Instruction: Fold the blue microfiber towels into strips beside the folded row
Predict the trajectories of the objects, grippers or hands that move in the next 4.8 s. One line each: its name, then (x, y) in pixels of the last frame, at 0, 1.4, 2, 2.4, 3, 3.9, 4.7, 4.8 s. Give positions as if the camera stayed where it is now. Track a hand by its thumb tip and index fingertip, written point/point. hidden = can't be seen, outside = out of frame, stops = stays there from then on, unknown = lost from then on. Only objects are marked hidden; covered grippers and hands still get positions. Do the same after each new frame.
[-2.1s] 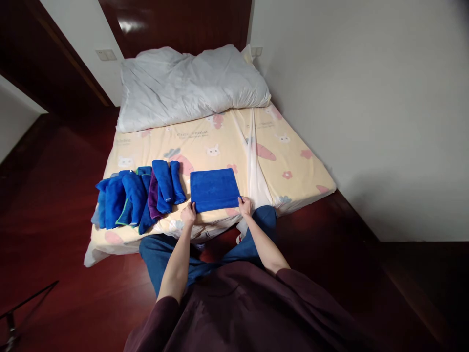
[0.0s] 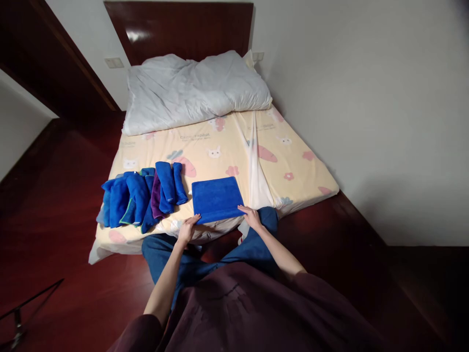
left hand: (194, 225)/(202, 217) (195, 215)/(195, 214) (196, 215)/(194, 214) (196, 216)/(198, 210) (201, 221)/(202, 209) (196, 229)/(203, 217) (195, 217)/(195, 217) (195, 218)/(195, 217)
right hand: (246, 215)/(236, 208) (240, 205)/(242, 205) (240, 205)/(242, 203) (244, 208)/(236, 202) (239, 213)/(234, 204) (246, 216)/(235, 210) (242, 206)/(241, 206) (241, 206)/(241, 207)

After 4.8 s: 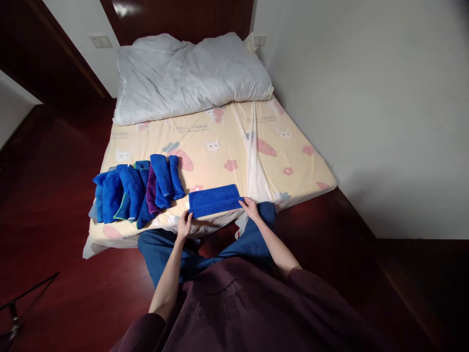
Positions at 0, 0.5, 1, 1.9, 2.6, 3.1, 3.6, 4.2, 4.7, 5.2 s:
left hand: (192, 213)/(192, 212) (192, 212)/(191, 212) (192, 211)/(191, 209) (192, 211)/(189, 209) (197, 218)/(197, 206) (192, 223)/(198, 214) (190, 215)/(191, 215) stops
right hand: (239, 201)/(239, 201) (239, 201)/(239, 201) (238, 200)/(239, 200) (239, 200)/(241, 195) (240, 208)/(233, 199) (243, 210)/(233, 204) (239, 201)/(238, 201) (237, 198)/(237, 200) stops

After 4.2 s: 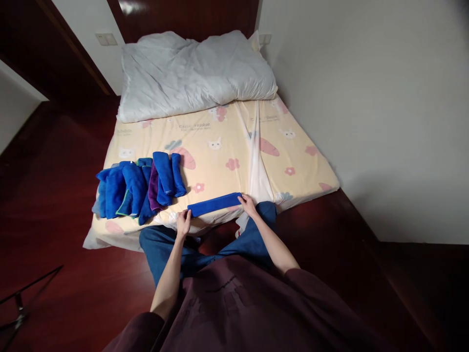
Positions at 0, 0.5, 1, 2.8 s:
left hand: (190, 210)/(191, 211) (190, 212)/(190, 213) (190, 211)/(189, 210) (199, 202)/(196, 204)
right hand: (239, 197)/(238, 199) (238, 196)/(237, 198) (237, 196)/(237, 196) (224, 207)/(220, 197)

